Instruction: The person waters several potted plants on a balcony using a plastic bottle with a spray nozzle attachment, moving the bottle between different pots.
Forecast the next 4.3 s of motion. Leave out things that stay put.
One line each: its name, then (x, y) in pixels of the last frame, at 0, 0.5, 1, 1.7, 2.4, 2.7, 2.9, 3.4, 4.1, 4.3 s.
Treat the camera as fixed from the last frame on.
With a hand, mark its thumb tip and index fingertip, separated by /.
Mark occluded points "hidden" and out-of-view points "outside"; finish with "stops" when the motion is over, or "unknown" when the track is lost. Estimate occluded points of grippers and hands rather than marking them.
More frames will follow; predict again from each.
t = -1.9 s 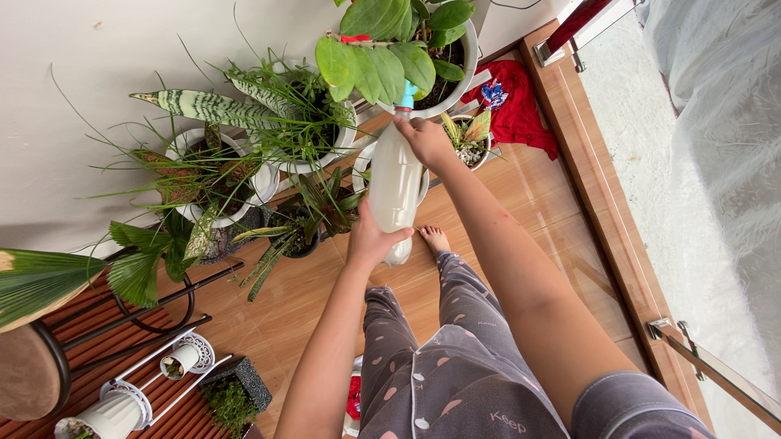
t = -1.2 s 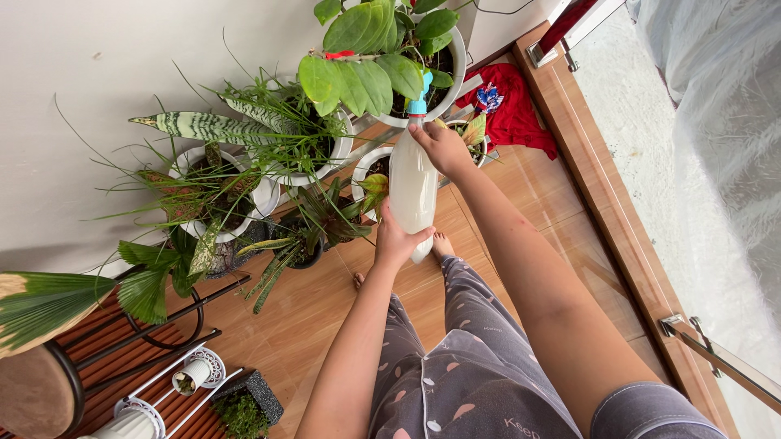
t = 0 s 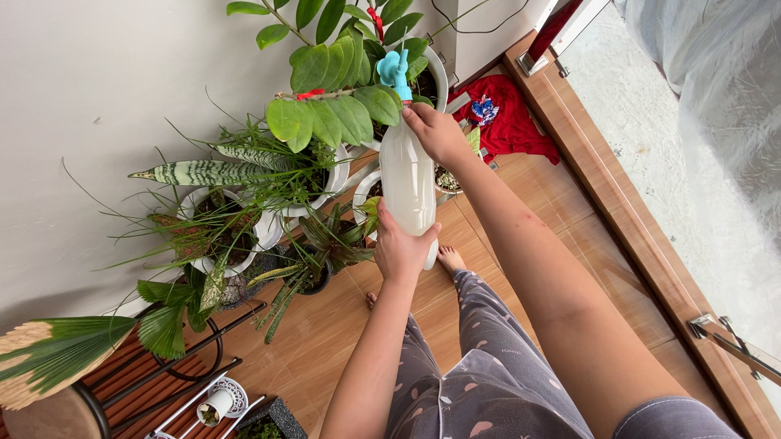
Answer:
left hand: (438, 228)/(378, 199) (440, 227)/(375, 197) (441, 227)/(374, 198) (437, 231)/(382, 200) (440, 229)/(394, 196) (442, 229)/(395, 197) (442, 228)/(395, 196) (443, 232)/(395, 200) (438, 223)/(384, 193) (435, 222)/(374, 191)
right hand: (406, 111)/(410, 110) (402, 102)/(409, 107) (400, 100)/(407, 106) (408, 116)/(414, 116) (405, 126)/(416, 120) (404, 130)/(416, 123) (403, 131)/(415, 123) (403, 134)/(415, 124) (401, 133)/(416, 116) (387, 128)/(398, 96)

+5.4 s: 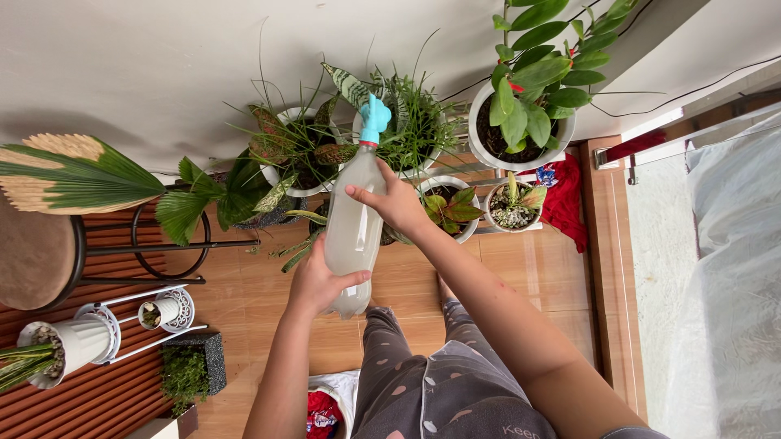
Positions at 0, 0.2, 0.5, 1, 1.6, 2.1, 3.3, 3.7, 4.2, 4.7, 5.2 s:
clear plastic bottle with blue nozzle: (358, 213) (356, 216) (355, 209) (347, 218) (366, 206) (350, 179) (327, 196) (325, 201) (322, 210) (326, 196) (336, 174)
left hand: (369, 276)/(333, 230) (364, 275)/(332, 231) (360, 263)/(331, 223) (348, 272)/(321, 232) (365, 260)/(340, 213) (352, 238)/(323, 187) (332, 257)/(301, 210) (329, 263)/(301, 219) (326, 270)/(296, 224) (328, 263)/(293, 211) (340, 243)/(307, 191)
right hand: (348, 193)/(379, 159) (353, 189)/(382, 165) (356, 178)/(379, 163) (350, 188)/(375, 175) (375, 172)/(402, 161) (354, 143)/(392, 127) (322, 171)/(360, 148) (317, 177)/(357, 153) (318, 182)/(357, 160) (321, 169)/(360, 147) (333, 146)/(372, 122)

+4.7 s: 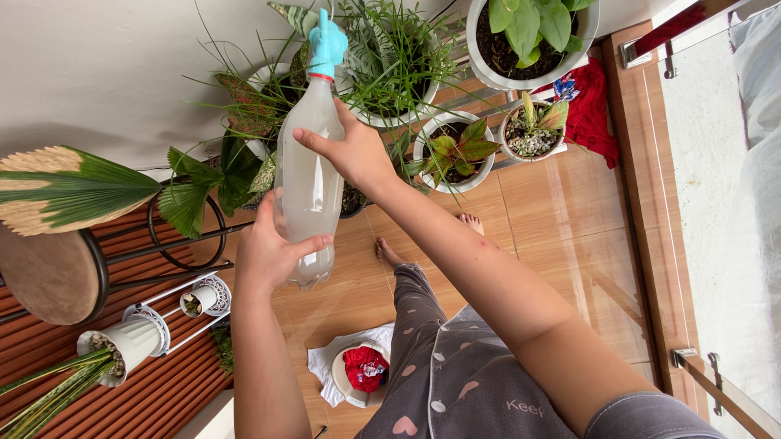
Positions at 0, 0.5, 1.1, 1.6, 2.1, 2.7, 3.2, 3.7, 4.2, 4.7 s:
clear plastic bottle with blue nozzle: (311, 166) (317, 138) (334, 126) (333, 126) (327, 121) (347, 115) (351, 121) (344, 115) (315, 127) (234, 210)
left hand: (330, 242)/(280, 190) (338, 218)/(289, 164) (353, 204)/(306, 153) (366, 201)/(312, 153) (371, 196)/(314, 155) (392, 191)/(322, 151) (393, 198)/(323, 154) (385, 194)/(317, 148) (365, 202)/(300, 159) (274, 264)/(221, 237)
right hand: (296, 137)/(339, 99) (303, 105)/(347, 64) (313, 102)/(361, 53) (313, 121)/(359, 63) (341, 172)/(392, 98) (378, 178)/(420, 105) (360, 145)/(401, 71) (346, 146)/(383, 73) (305, 154)/(339, 73) (223, 216)/(254, 155)

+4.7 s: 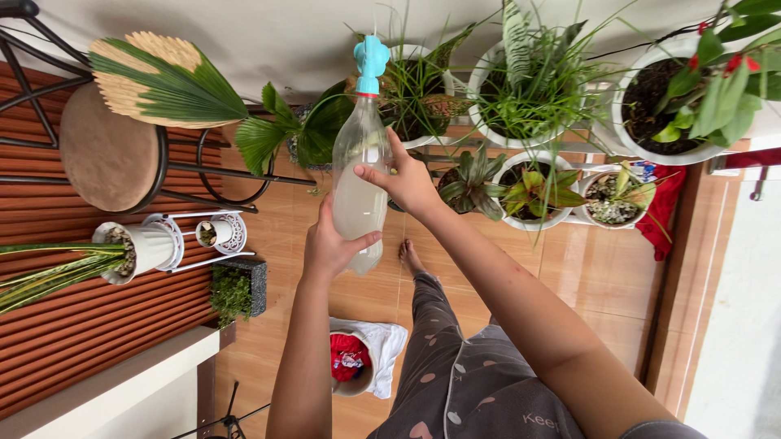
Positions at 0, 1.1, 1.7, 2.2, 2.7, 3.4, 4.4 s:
clear plastic bottle with blue nozzle: (361, 171) (335, 182) (351, 168) (337, 137) (333, 135) (342, 162) (356, 193)
left hand: (378, 236)/(334, 191) (336, 240)/(301, 193) (352, 228)/(320, 176) (339, 193)/(306, 143) (334, 192)/(297, 140) (355, 224)/(316, 176) (364, 249)/(332, 207)
right hand: (357, 173)/(394, 126) (342, 168)/(365, 160) (357, 147)/(378, 141) (345, 111)/(366, 112) (338, 110)/(365, 106) (333, 161)/(376, 123) (352, 186)/(386, 163)

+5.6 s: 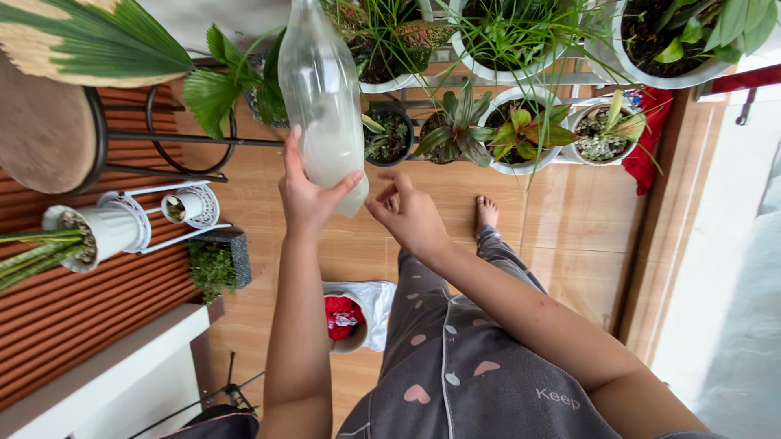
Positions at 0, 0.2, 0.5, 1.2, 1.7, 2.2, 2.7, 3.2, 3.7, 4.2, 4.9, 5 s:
clear plastic bottle with blue nozzle: (321, 88) (324, 90) (329, 87) (337, 89) (334, 83) (331, 96) (363, 192) (370, 192) (373, 199) (377, 199) (370, 195) (370, 194)
left hand: (358, 174)/(296, 127) (366, 169)/(301, 122) (372, 164)/(305, 121) (382, 161)/(312, 119) (384, 152)/(310, 112) (386, 163)/(313, 133) (390, 234)/(347, 212) (389, 230)/(354, 208) (387, 237)/(352, 211) (388, 239)/(356, 212) (384, 234)/(349, 210) (384, 233)/(348, 210)
right hand: (369, 203)/(384, 173) (393, 217)/(402, 194) (431, 178)/(440, 153) (467, 165)/(475, 144) (433, 181)/(441, 160) (414, 184)/(422, 160) (363, 200)/(379, 165) (366, 203)/(387, 173) (368, 211)/(390, 178) (375, 206)/(393, 185) (367, 195)/(382, 183) (366, 194)/(381, 183)

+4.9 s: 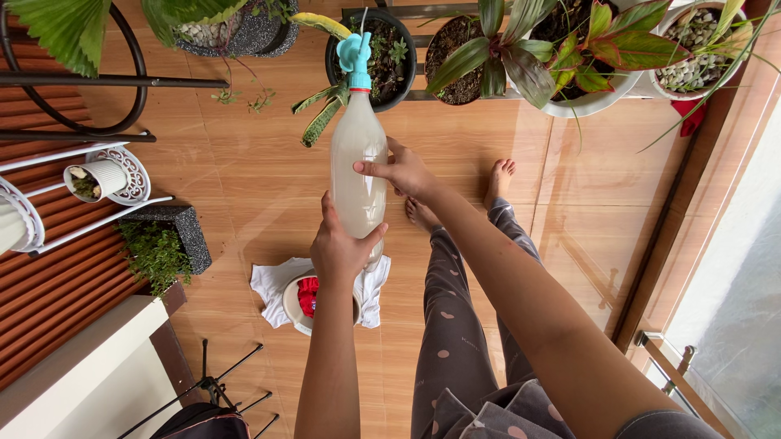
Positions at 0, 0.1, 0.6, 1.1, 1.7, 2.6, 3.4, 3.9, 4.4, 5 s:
clear plastic bottle with blue nozzle: (359, 165) (358, 162) (363, 153) (376, 174) (348, 178) (336, 172) (347, 187) (386, 188) (418, 175) (448, 150)
left hand: (385, 227)/(326, 191) (385, 226)/(323, 191) (390, 220)/(327, 180) (399, 240)/(343, 200) (383, 244)/(317, 211) (377, 237)/(311, 207) (389, 249)/(324, 219) (412, 242)/(357, 204) (429, 234)/(391, 188) (449, 215)/(412, 168)
right hand: (356, 167)/(374, 141) (354, 165)/(374, 142) (359, 154)/(376, 143) (373, 179)/(390, 158) (345, 198)/(364, 148) (330, 194)/(349, 143) (344, 222)/(372, 152) (381, 223)/(416, 154) (410, 187)/(445, 151) (444, 158)/(467, 141)

